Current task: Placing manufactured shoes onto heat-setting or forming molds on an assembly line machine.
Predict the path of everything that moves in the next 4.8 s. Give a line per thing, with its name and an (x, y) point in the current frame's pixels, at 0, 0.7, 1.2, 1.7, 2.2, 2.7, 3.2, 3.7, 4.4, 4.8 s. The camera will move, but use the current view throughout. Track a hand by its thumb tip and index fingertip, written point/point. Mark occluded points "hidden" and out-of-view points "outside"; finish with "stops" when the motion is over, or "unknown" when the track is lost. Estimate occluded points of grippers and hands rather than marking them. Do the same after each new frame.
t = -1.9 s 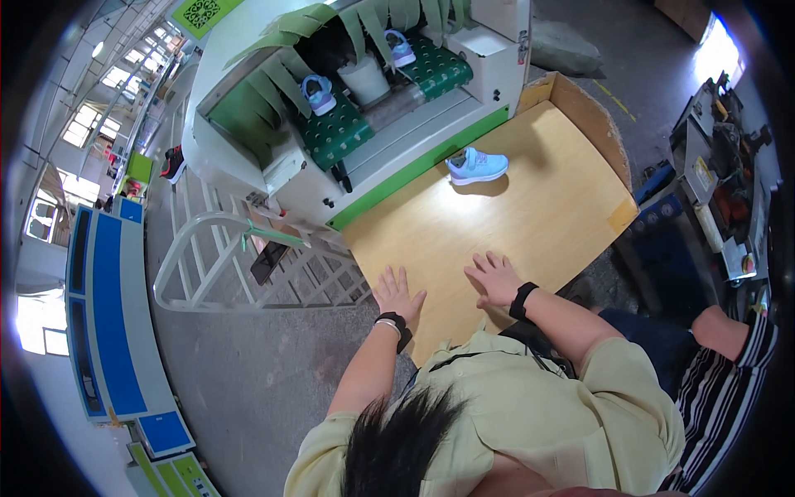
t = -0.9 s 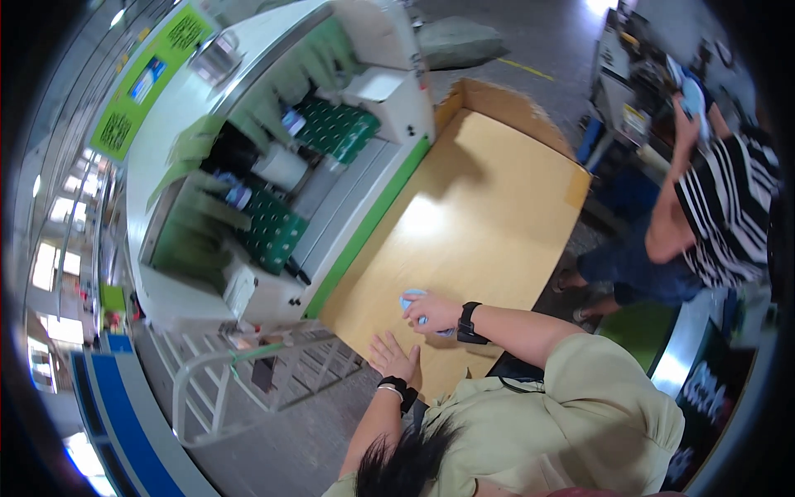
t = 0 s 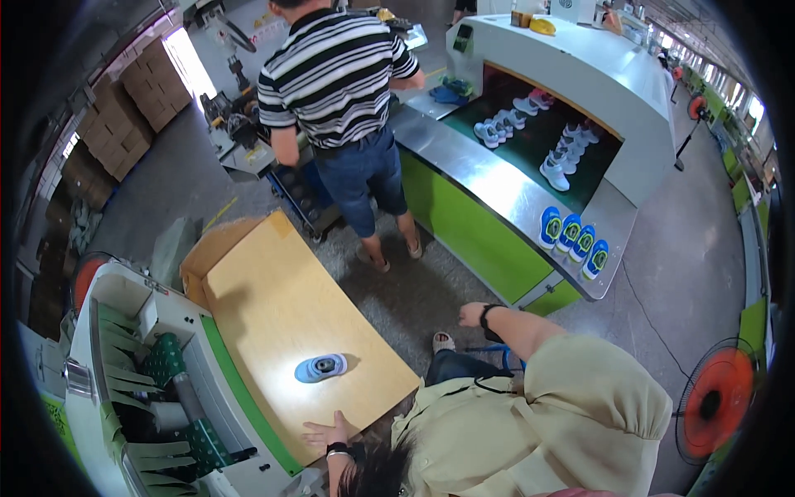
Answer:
right hand: (464, 324)/(468, 320) (441, 343)/(445, 342) (468, 344)/(473, 339) (460, 342)/(466, 339) (460, 343)/(466, 339) (461, 344)/(467, 340) (472, 336)/(474, 331) (474, 333)/(477, 328) (473, 333)/(475, 330) (423, 307)/(422, 305)

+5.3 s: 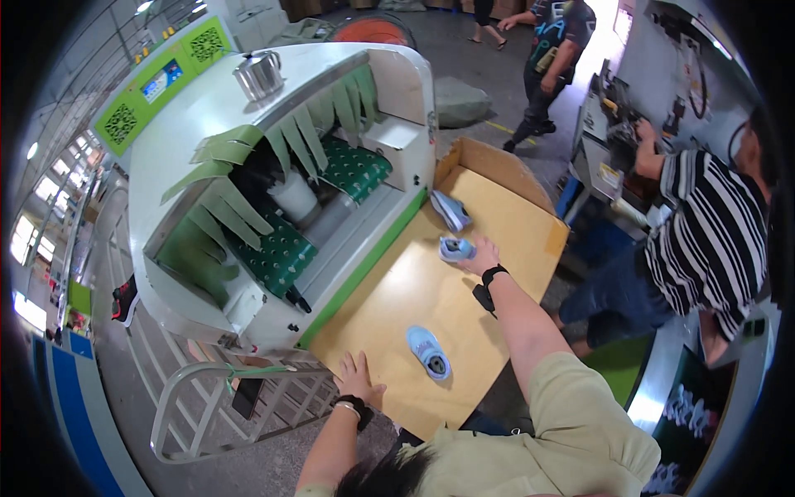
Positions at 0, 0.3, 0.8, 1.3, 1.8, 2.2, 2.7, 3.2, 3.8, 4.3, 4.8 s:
light blue child's sneaker: (429, 353) (429, 353) (427, 343) (406, 365) (411, 359) stops
light blue child's sneaker: (456, 250) (387, 334) (368, 376) (392, 384) (398, 382) stops
black and red sneaker: (125, 301) (125, 301) (125, 301) (125, 301) (125, 301) (125, 301) (125, 301) hidden hidden (36, 205) (355, 93)
left hand: (386, 388)/(359, 351) (392, 360)/(355, 333) (383, 382)/(358, 367) (418, 385)/(384, 369) (339, 398)/(332, 388) (144, 425)/(133, 416) (130, 352)/(123, 342) (132, 257)/(138, 242) (63, 252)/(75, 248) (65, 146)/(93, 122) (321, 82)/(338, 89)
right hand: (463, 262)/(474, 237) (394, 332)/(384, 323) (427, 372)/(422, 339) (414, 382)/(405, 354) (449, 341)/(435, 326) (457, 358)/(442, 337) (475, 414)/(489, 403) outside (419, 485)/(422, 486) (463, 475)/(465, 475) (468, 496)/(458, 496)

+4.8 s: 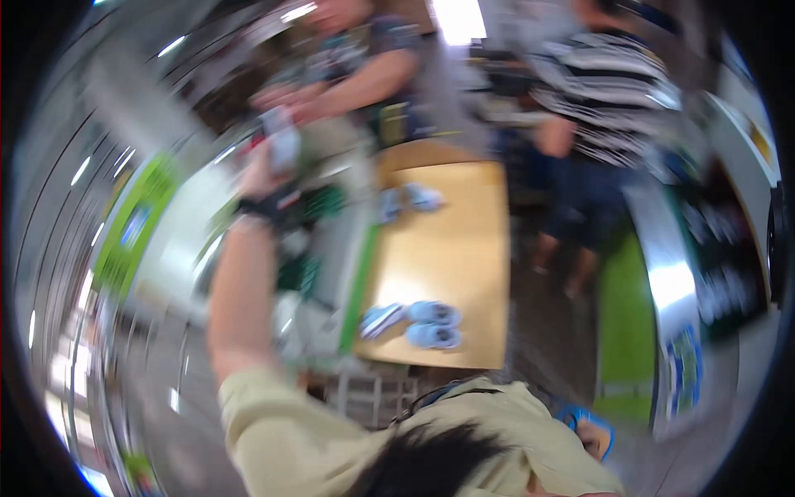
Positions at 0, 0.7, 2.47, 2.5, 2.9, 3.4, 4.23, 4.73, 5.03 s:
light blue child's sneaker: (424, 198) (424, 198) (424, 198) (424, 198) (424, 198) (424, 198) (402, 198) (399, 260) (399, 260)
light blue child's sneaker: (381, 319) (381, 319) (381, 319) (381, 319) (343, 302) (354, 249) (395, 296) stops
light blue child's sneaker: hidden hidden (414, 173) (414, 173) (414, 173) (414, 173) (414, 173) (428, 178) (426, 223)
left hand: (257, 149)/(267, 153) (292, 112)/(282, 106) (376, 356)/(356, 353) (375, 351)/(356, 349) (372, 327)/(369, 333) (387, 302)/(355, 306) (444, 323)/(414, 325) (451, 315)/(422, 316) (433, 297)/(408, 288)
right hand: (577, 422)/(568, 429) (537, 418)/(538, 422) (577, 384)/(579, 385) (579, 386)/(582, 388) (578, 372)/(577, 377) (476, 241)/(473, 240) (416, 222)/(420, 216) (440, 162)/(455, 154) (438, 233)/(437, 212)

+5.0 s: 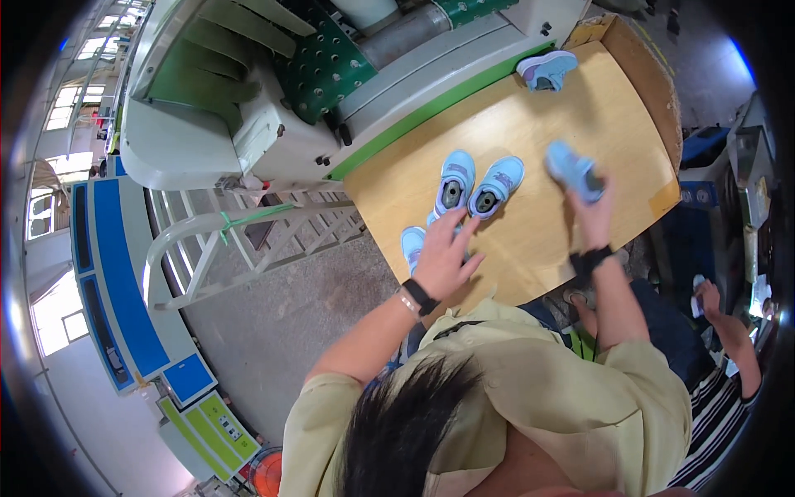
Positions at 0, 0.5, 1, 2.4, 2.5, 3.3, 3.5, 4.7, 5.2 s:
light blue child's sneaker: (496, 186) (484, 207) (486, 221) (480, 221) (480, 222) (487, 219) (485, 223) (293, 46) (293, 46)
light blue child's sneaker: (455, 184) (455, 184) (455, 184) (455, 184) (455, 184) (455, 184) (455, 184) (455, 184) (480, 199)
light blue child's sneaker: (574, 171) (521, 237) (525, 238) (525, 238) (525, 238) (526, 235) (533, 223) hidden outside
light blue child's sneaker: hidden (559, 129) (559, 129) (559, 129) (559, 129) (559, 129) (559, 129) (539, 176) (507, 198)
left hand: (475, 254)/(469, 217) (494, 241)/(491, 205) (499, 255)/(493, 220) (496, 254)/(489, 218) (496, 255)/(490, 218) (502, 246)/(474, 208) (495, 240)/(474, 202) (443, 204)/(421, 177) (499, 227)/(472, 193)
right hand: (569, 189)/(596, 171) (521, 255)/(543, 229) outside unknown

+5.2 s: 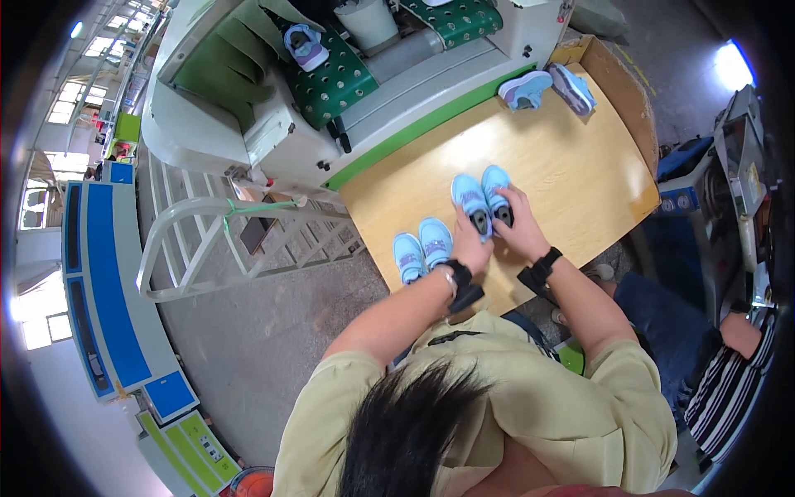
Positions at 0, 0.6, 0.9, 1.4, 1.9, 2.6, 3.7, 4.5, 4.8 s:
light blue child's sneaker: (525, 89) (548, 92) (424, 158) (418, 163) (323, 45) (319, 50) stops
light blue child's sneaker: (471, 205) (466, 240) stops
light blue child's sneaker: (498, 195) (498, 197) (498, 197) (500, 188) outside hidden hidden hidden hidden
light blue child's sneaker: (573, 88) (573, 88) (573, 88) (573, 88) (573, 88) (573, 88) (556, 237) (529, 237) (529, 237)
light blue child's sneaker: hidden hidden hidden (425, 123) (425, 123) (494, 165) (500, 240) stops
left hand: (489, 233)/(463, 202) (447, 239)/(443, 223) (448, 198)/(408, 162) (434, 183)/(404, 155) (352, 61)/(303, 49) (504, 179)/(480, 169) (394, 262)/(389, 251) (436, 288)/(403, 256) (418, 271)/(392, 245)
right hand: (501, 214)/(506, 188) (522, 87)/(527, 96) (471, 176)/(481, 150) (507, 211)/(523, 180) (456, 13)/outside (515, 198)/(524, 183) (559, 260)/(578, 234) (447, 287)/(446, 248) (430, 268)/(418, 236)

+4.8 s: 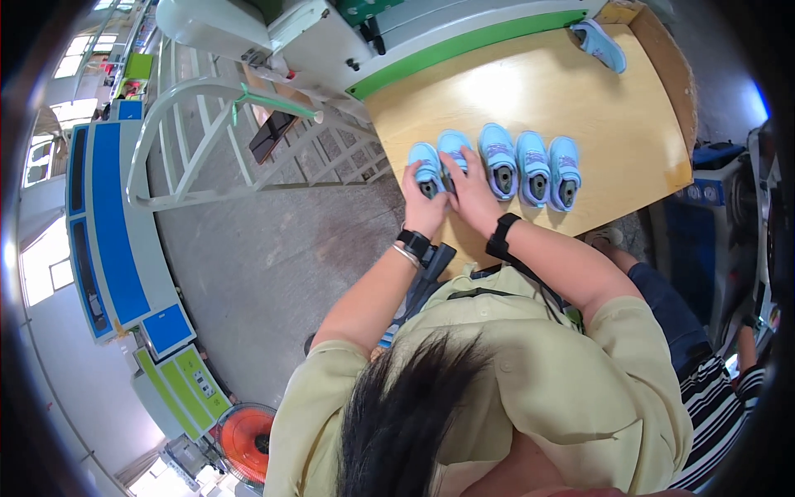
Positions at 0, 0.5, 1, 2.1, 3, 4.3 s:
light blue child's sneaker: (456, 158) (535, 10) outside outside outside hidden
light blue child's sneaker: (426, 170) (398, 14) outside outside outside hidden
light blue child's sneaker: (564, 173) (564, 173) (564, 173) hidden outside hidden
light blue child's sneaker: (600, 45) (600, 45) (600, 45) (502, 154) outside outside
light blue child's sneaker: hidden hidden hidden hidden (644, 17) (601, 156)
left hand: (441, 195)/(416, 164) (406, 44)/(372, 10) (390, 5)/outside (484, 189)/(486, 129) (456, 64)/(414, 19) (453, 193)/(438, 141)
right hand: (455, 192)/(447, 153) (537, 23)/outside outside (526, 132)/(512, 120) outside (619, 136)/(624, 124)

